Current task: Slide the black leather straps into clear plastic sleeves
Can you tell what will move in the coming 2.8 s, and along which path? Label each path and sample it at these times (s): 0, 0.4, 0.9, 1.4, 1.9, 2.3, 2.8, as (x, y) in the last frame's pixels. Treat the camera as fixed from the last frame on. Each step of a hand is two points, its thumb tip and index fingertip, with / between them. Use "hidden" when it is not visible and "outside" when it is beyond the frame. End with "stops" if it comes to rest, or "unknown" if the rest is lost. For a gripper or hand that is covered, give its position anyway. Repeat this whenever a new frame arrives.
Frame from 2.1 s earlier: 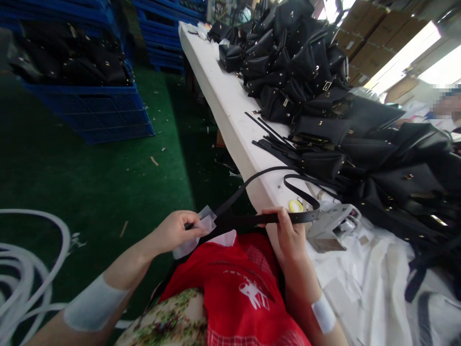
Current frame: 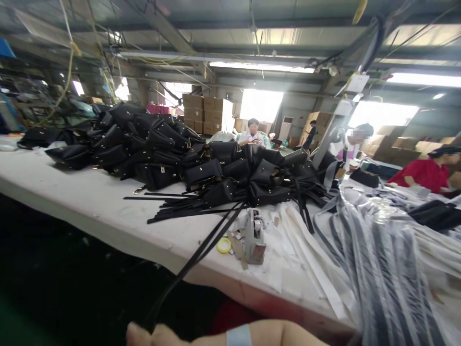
pair of black leather straps: hidden (189, 249) (173, 254) (136, 295) (118, 313) (132, 281) (88, 207)

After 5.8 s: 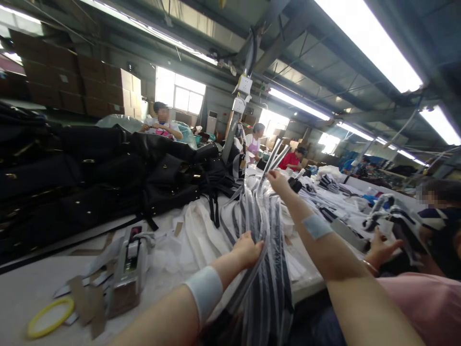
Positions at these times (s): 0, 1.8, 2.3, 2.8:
clear plastic sleeve: hidden (169, 300) outside hidden
left hand: (260, 245)/(256, 238) outside unknown
right hand: (263, 187)/(265, 183) (210, 292)/(209, 298) outside outside

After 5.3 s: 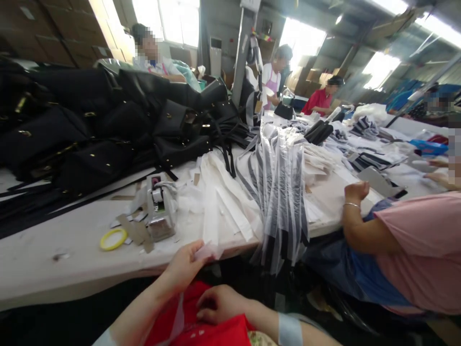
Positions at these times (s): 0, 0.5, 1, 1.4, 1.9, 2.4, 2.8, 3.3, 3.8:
clear plastic sleeve: (180, 308) outside hidden hidden hidden hidden hidden hidden hidden
clear plastic sleeve: (211, 213) outside hidden hidden outside outside hidden hidden hidden
black leather strap: (86, 201) (86, 201) (86, 201) (86, 201) (86, 201) (71, 217) (58, 241) outside outside
right hand: (198, 323)/(194, 316) outside outside outside outside (19, 252)/(17, 248) outside/(23, 286) unknown

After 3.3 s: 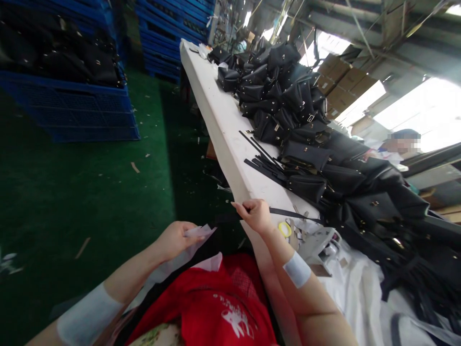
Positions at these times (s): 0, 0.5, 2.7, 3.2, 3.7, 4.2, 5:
clear plastic sleeve: (162, 272) (170, 272) hidden (203, 279) (202, 269) (212, 264) (217, 266)
clear plastic sleeve: (175, 262) (183, 263) hidden (209, 276) (212, 264) (215, 262) (224, 263)
black leather strap: (277, 211) (282, 213) (252, 214) (253, 239) (268, 212) (265, 210) (266, 239)
black leather strap: hidden hidden (296, 215) (276, 241) (281, 229) (284, 235) (279, 265)
right hand: (233, 203)/(250, 217) (234, 212)/(250, 224) (243, 203)/(238, 194) (289, 222)/(287, 210) (253, 242)/(245, 231) (240, 247)/(240, 249) (294, 231)/(288, 228)

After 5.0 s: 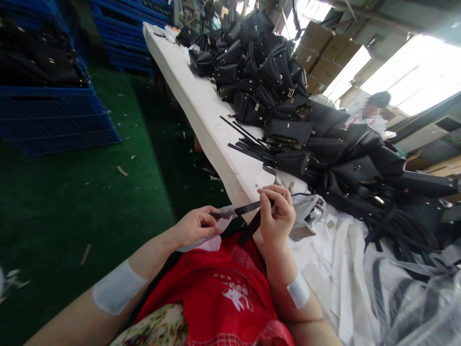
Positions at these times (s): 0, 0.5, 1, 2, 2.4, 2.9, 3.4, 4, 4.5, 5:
clear plastic sleeve: (202, 240) (224, 223) (224, 223) (219, 207) (207, 239) (202, 247) (197, 257) (198, 240) (187, 253) (188, 247)
clear plastic sleeve: (209, 236) (225, 228) (225, 229) (221, 210) (209, 242) (204, 251) (197, 260) (199, 242) (189, 254) (191, 248)
black leather strap: (245, 209) (247, 213) (247, 217) (243, 197) (241, 199) (241, 208) (230, 216) (236, 199) (235, 199) (242, 199)
black leather strap: (252, 226) (250, 219) (250, 217) (254, 199) (251, 207) (246, 208) (233, 218) (238, 202) (237, 201) (244, 203)
left hand: (222, 232)/(217, 236) (226, 238)/(211, 236) (227, 238)/(212, 235) (222, 211)/(214, 212) (226, 227)/(222, 221) (229, 222)/(230, 234) (226, 214)/(228, 230) (220, 214)/(217, 229) (226, 212)/(223, 225) (222, 215)/(219, 231)
right hand: (264, 194)/(258, 193) (275, 191)/(271, 187) (271, 191)/(266, 186) (238, 226)/(236, 224) (235, 202)/(230, 208) (249, 188)/(245, 200) (240, 191)/(237, 203) (245, 177)/(242, 184) (247, 170)/(246, 176) (274, 162)/(270, 166)

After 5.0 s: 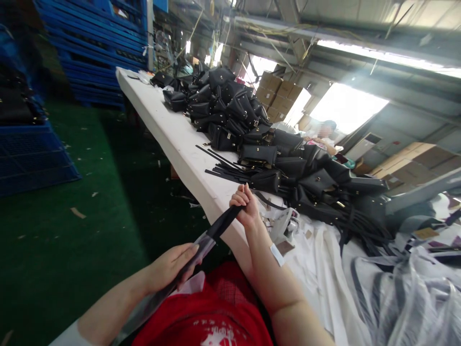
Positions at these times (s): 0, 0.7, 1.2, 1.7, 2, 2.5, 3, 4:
clear plastic sleeve: (164, 291) (167, 287) (164, 298) (166, 288) (160, 284) (170, 272) (177, 240) (233, 227)
clear plastic sleeve: (167, 291) (173, 285) (175, 292) (169, 288) (163, 284) (172, 273) (182, 241) (238, 229)
black leather strap: (220, 225) (220, 227) (220, 234) (213, 223) (213, 215) (209, 211) (228, 159) (310, 130)
black leather strap: (223, 228) (224, 233) (223, 236) (216, 223) (215, 217) (210, 212) (231, 160) (313, 133)
left hand: (200, 246)/(199, 264) (195, 253)/(199, 268) (201, 259)/(198, 275) (208, 230)/(210, 245) (201, 230)/(201, 245) (204, 223)/(205, 237) (224, 166)/(223, 187) (308, 132)/(282, 163)
right hand: (246, 185)/(243, 188) (248, 190)/(241, 186) (247, 192)/(246, 191) (229, 184)/(226, 193) (238, 169)/(237, 173) (220, 171)/(217, 177) (245, 96)/(237, 111) outside/(353, 14)

